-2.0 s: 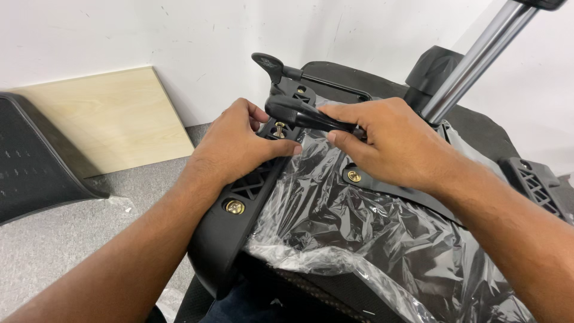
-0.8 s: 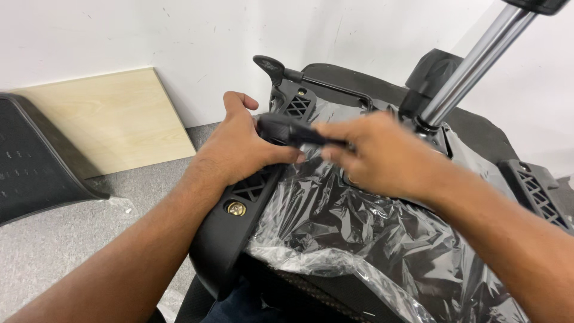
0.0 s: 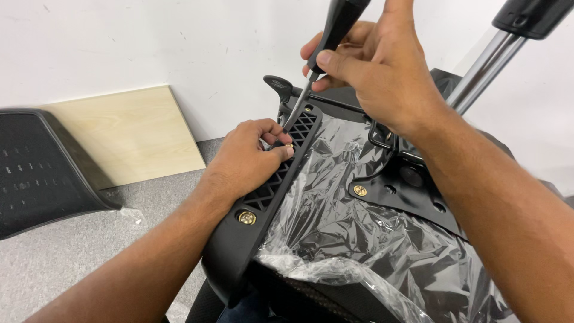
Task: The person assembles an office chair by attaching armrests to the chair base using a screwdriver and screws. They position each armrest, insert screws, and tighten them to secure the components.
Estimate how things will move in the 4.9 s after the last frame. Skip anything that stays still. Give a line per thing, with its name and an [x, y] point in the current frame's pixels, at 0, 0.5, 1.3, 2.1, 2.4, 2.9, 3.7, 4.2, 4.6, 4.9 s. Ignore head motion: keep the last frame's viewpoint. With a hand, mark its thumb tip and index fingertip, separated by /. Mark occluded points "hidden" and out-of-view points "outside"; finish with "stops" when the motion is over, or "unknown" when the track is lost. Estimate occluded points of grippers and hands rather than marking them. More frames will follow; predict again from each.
black-handled screwdriver: [326, 47] [330, 55] [313, 53] [329, 46] [330, 47] [326, 44] [319, 44] [323, 45] [322, 47] [328, 45]
right hand: [328, 48]/outside [329, 63]/outside [307, 22]/[323, 6] outside outside outside outside [329, 5]/outside [323, 3]/outside outside

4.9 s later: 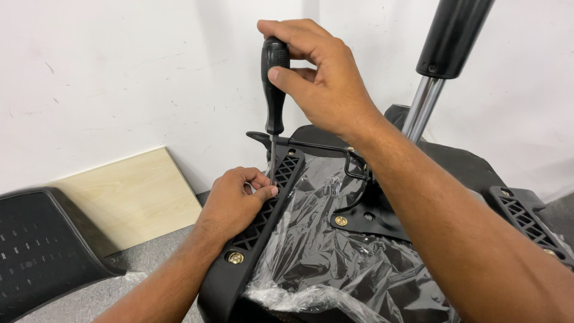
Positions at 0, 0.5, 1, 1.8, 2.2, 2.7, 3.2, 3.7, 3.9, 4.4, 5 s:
right hand: [273, 74]/[259, 27] [273, 75]/[264, 30] [274, 73]/[260, 31] [274, 66]/[265, 30] [279, 69]/[268, 34] [271, 71]/[259, 36] [268, 78]/[252, 34] [266, 85]/[256, 42] [269, 78]/[258, 31] [265, 82]/[256, 39] [269, 75]/[253, 34]

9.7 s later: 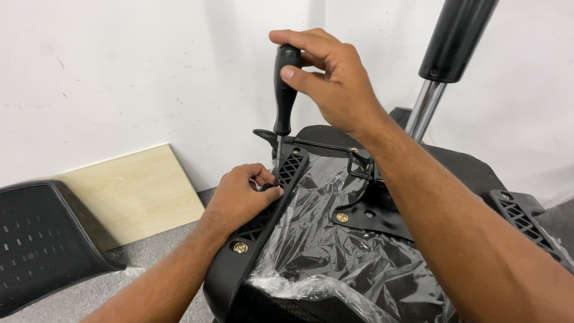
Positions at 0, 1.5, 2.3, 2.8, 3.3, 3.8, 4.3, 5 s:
right hand: [280, 73]/[269, 42] [277, 80]/[267, 37] [284, 78]/[276, 28] [283, 76]/[277, 25] [282, 77]/[272, 30] [281, 76]/[275, 36] [270, 82]/[267, 53] [275, 73]/[261, 43]

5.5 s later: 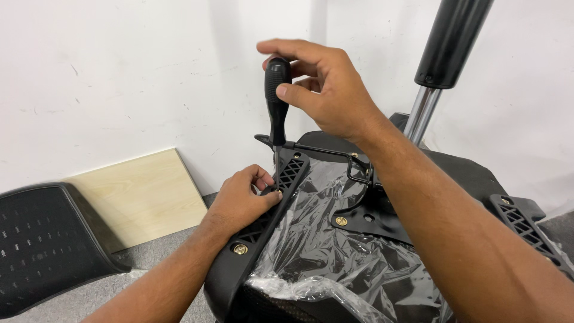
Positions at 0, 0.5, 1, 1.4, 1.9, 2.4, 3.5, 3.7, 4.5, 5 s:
left hand: [278, 197]/[267, 188] [280, 195]/[264, 199] [288, 213]/[261, 194] [287, 212]/[262, 197] [285, 212]/[259, 196] stops
right hand: [277, 89]/[264, 51] [275, 89]/[267, 54] [277, 88]/[273, 57] [272, 89]/[269, 57] [272, 81]/[269, 47] [279, 85]/[260, 48] [266, 83]/[261, 54] [271, 88]/[258, 47] [274, 87]/[260, 48] [270, 91]/[265, 58]

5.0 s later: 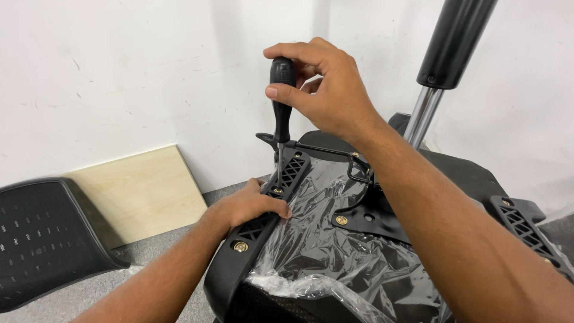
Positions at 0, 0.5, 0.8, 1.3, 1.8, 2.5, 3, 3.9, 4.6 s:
right hand: [273, 92]/[269, 59] [272, 92]/[271, 54] [273, 99]/[274, 62] [276, 84]/[269, 53] [278, 86]/[274, 55] [280, 104]/[259, 49] [274, 95]/[294, 62] [284, 83]/[285, 52] [282, 91]/[278, 56]

